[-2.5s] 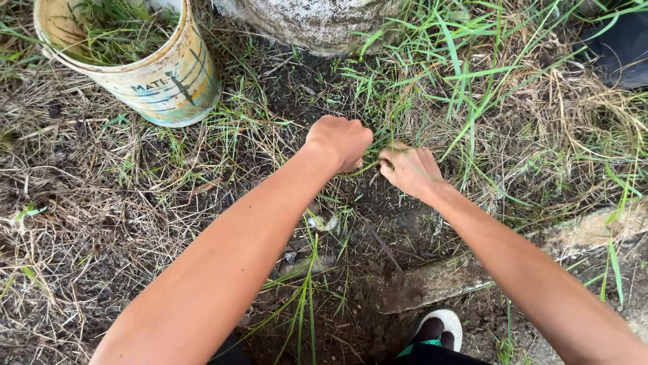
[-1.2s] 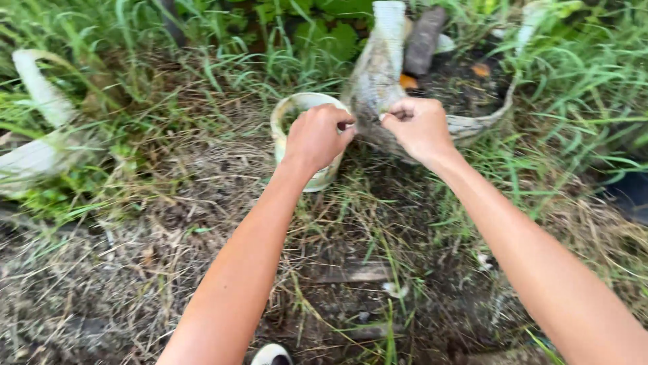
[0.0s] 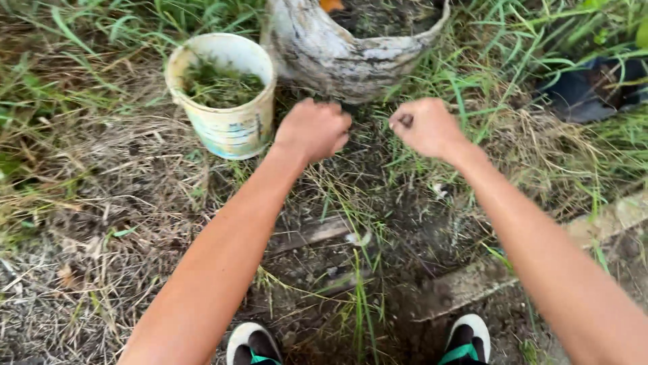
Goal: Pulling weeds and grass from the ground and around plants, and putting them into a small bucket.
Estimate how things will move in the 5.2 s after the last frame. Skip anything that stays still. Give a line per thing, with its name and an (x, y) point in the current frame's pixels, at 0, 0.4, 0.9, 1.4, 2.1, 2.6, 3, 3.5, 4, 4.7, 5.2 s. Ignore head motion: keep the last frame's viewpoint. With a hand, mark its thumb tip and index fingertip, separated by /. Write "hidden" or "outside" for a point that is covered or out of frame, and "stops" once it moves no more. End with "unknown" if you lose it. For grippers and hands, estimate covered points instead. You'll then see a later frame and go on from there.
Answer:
thin weed with muddy roots: hidden hidden hidden hidden hidden hidden hidden (393, 137) (409, 134) (402, 76) (251, 42)
left hand: (347, 136)/(339, 126) (358, 172)/(360, 166) (360, 164)/(362, 165) (369, 163)/(367, 163) (368, 161)/(366, 161) (370, 164)/(369, 157) (368, 159)/(366, 155) (366, 151)/(362, 146) (381, 144)/(375, 136) (392, 103)/(388, 95) (242, 50)/(240, 35)
right hand: (396, 127)/(393, 123) (405, 160)/(405, 155) (413, 165)/(409, 159) (400, 164)/(407, 154) (413, 167)/(413, 166) (399, 163)/(402, 161) (400, 143)/(401, 140) (393, 139)/(392, 136) (409, 129)/(413, 129) (409, 62)/(406, 71) (265, 27)/(268, 36)

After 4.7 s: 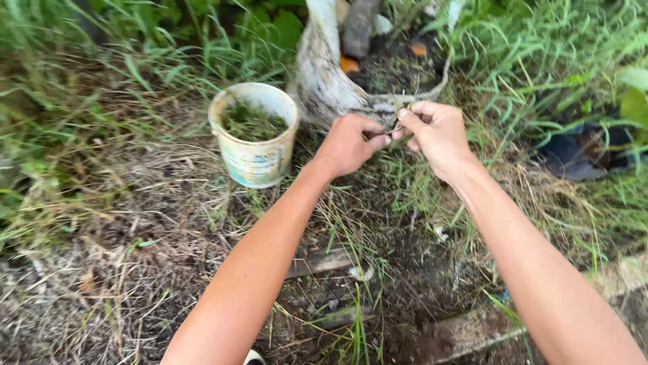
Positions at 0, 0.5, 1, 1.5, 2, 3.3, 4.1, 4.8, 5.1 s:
thin weed with muddy roots: (395, 124) (279, 90) hidden hidden hidden hidden hidden hidden hidden
left hand: (386, 144)/(384, 138) (272, 96)/(271, 85) (239, 103)/(237, 90) (268, 100)/(260, 95) (377, 170)/(370, 165) (374, 180)/(372, 185) (372, 178)/(369, 179) (373, 173)/(371, 173) (386, 172)/(383, 170)
right hand: (401, 114)/(398, 120) (290, 81)/(292, 87) (278, 115)/(283, 110) (318, 113)/(318, 108) (427, 165)/(426, 164) (410, 186)/(413, 185) (394, 173)/(396, 169) (405, 181)/(408, 181) (417, 180)/(420, 180)

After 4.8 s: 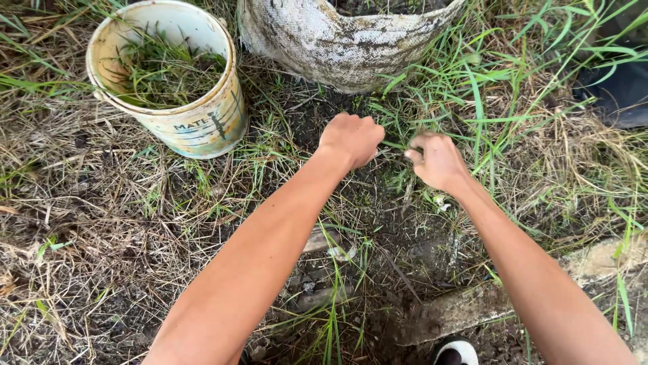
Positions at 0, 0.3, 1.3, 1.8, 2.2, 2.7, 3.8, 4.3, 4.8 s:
leafy green weed sprig: (415, 145) (428, 151) (314, 53) (159, 44) hidden hidden hidden hidden hidden
left hand: (365, 146)/(363, 145) (381, 151)/(378, 146) (291, 101)/(295, 63) (152, 75)/(148, 58) (135, 62)/(127, 45) (115, 44)/(96, 27) (326, 149)/(324, 148) (321, 130)/(315, 129) (307, 114)/(301, 119)
right hand: (409, 153)/(413, 152) (425, 159)/(429, 157) (327, 78)/(328, 73) (174, 49)/(181, 48) (202, 58)/(195, 47) (226, 60)/(228, 47) (387, 154)/(387, 145) (359, 138)/(359, 133) (359, 125)/(361, 120)

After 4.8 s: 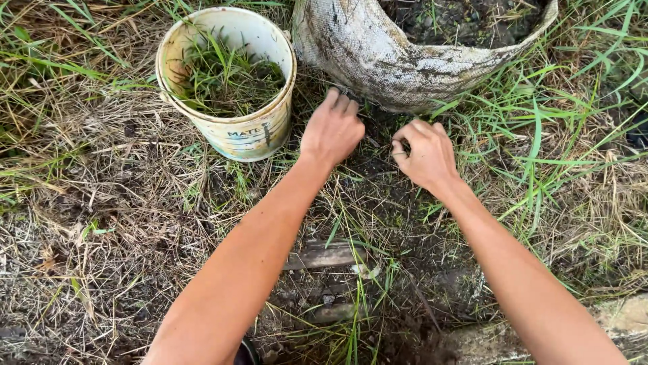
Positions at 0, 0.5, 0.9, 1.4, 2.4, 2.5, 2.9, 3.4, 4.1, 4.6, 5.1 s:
pinch of small weeds: hidden hidden (377, 143) (400, 137) (275, 77) (273, 75) hidden hidden hidden hidden hidden
left hand: (348, 129)/(341, 132) (336, 129)/(329, 135) (338, 125)/(333, 132) (354, 122)/(349, 124) (214, 114)/(205, 100) (214, 113)/(204, 99) (239, 106)/(218, 94) (356, 135)/(342, 128) (490, 243)/(484, 230) (503, 292)/(494, 280) (469, 273)/(476, 256)
right hand: (397, 144)/(400, 141) (376, 142)/(374, 138) (375, 143)/(374, 141) (393, 139)/(391, 130) (263, 85)/(272, 71) (270, 81)/(268, 67) (285, 114)/(280, 100) (478, 186)/(477, 178) (606, 285)/(601, 280) (594, 313)/(602, 324) (564, 342)/(546, 353)

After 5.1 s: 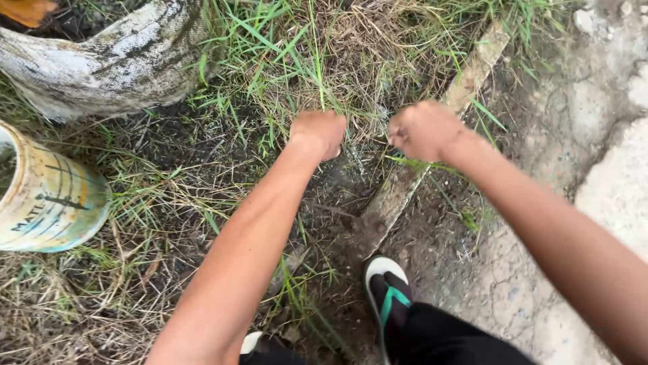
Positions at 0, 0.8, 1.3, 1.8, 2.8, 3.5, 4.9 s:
wispy grass sprig: hidden hidden hidden (335, 122) (329, 47) (155, 101) hidden
left hand: (332, 146)/(328, 131) (314, 138)/(314, 140) (306, 130)/(308, 118) (305, 132)/(309, 125) (304, 84)/(291, 66) (170, 140)/(145, 117) outside
right hand: (407, 130)/(406, 147) (353, 118)/(352, 107) (336, 122)/(336, 119) (339, 124)/(342, 123) (331, 46)/(332, 47) (157, 92)/(164, 93) (89, 191)/(95, 180)

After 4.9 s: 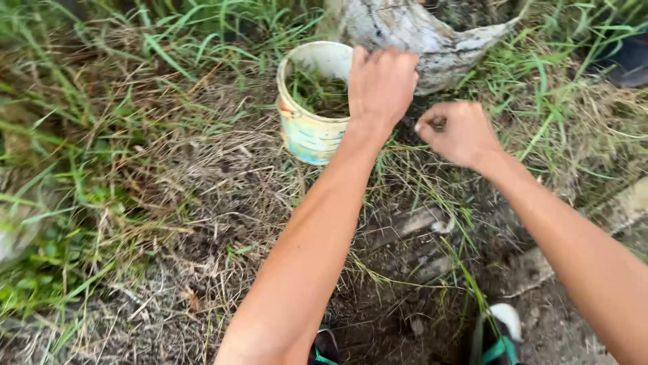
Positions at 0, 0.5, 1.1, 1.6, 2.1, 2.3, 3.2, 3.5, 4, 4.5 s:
small weed clump with soil: hidden hidden hidden hidden hidden hidden (336, 181) (332, 186) (344, 171) (381, 116)
left hand: (411, 70)/(407, 65) (379, 151)/(370, 146) (298, 213)/(297, 213) (305, 219)/(304, 222) (306, 205)/(306, 207) (312, 206)/(314, 204) (309, 208)/(306, 208) (307, 205)/(306, 206) (329, 199)/(310, 198) (341, 146)/(328, 135)
right hand: (422, 129)/(421, 124) (383, 168)/(382, 165) (362, 176)/(360, 176) (344, 191)/(343, 189) (338, 187)/(338, 183) (339, 181)/(327, 174) (337, 182)/(338, 179) (332, 192)/(331, 181) (342, 172)/(343, 169) (369, 114)/(372, 114)

